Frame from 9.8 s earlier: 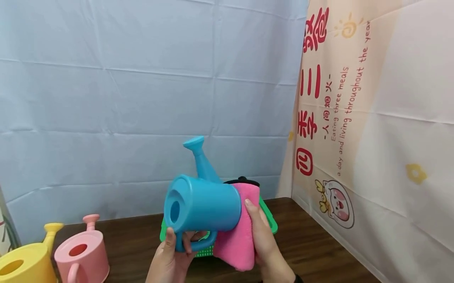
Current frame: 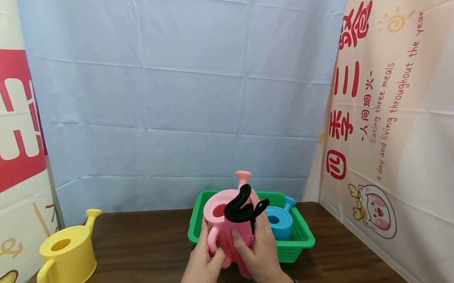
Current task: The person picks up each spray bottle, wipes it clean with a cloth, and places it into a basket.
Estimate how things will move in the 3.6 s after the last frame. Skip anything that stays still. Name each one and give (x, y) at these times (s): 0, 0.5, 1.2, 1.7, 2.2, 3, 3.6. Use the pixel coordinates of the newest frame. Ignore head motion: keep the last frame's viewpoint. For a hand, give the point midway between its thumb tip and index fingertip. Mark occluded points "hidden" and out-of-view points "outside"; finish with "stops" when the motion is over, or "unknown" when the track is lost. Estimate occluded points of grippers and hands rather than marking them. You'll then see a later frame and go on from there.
pink cloth with black trim: (240, 226) (227, 226) (250, 229) (247, 230) (227, 227) stops
pink watering can: (219, 220) (217, 210) (226, 226) (223, 226) (217, 210) stops
right hand: (245, 210) (236, 223) (258, 204) (253, 207) (235, 224) stops

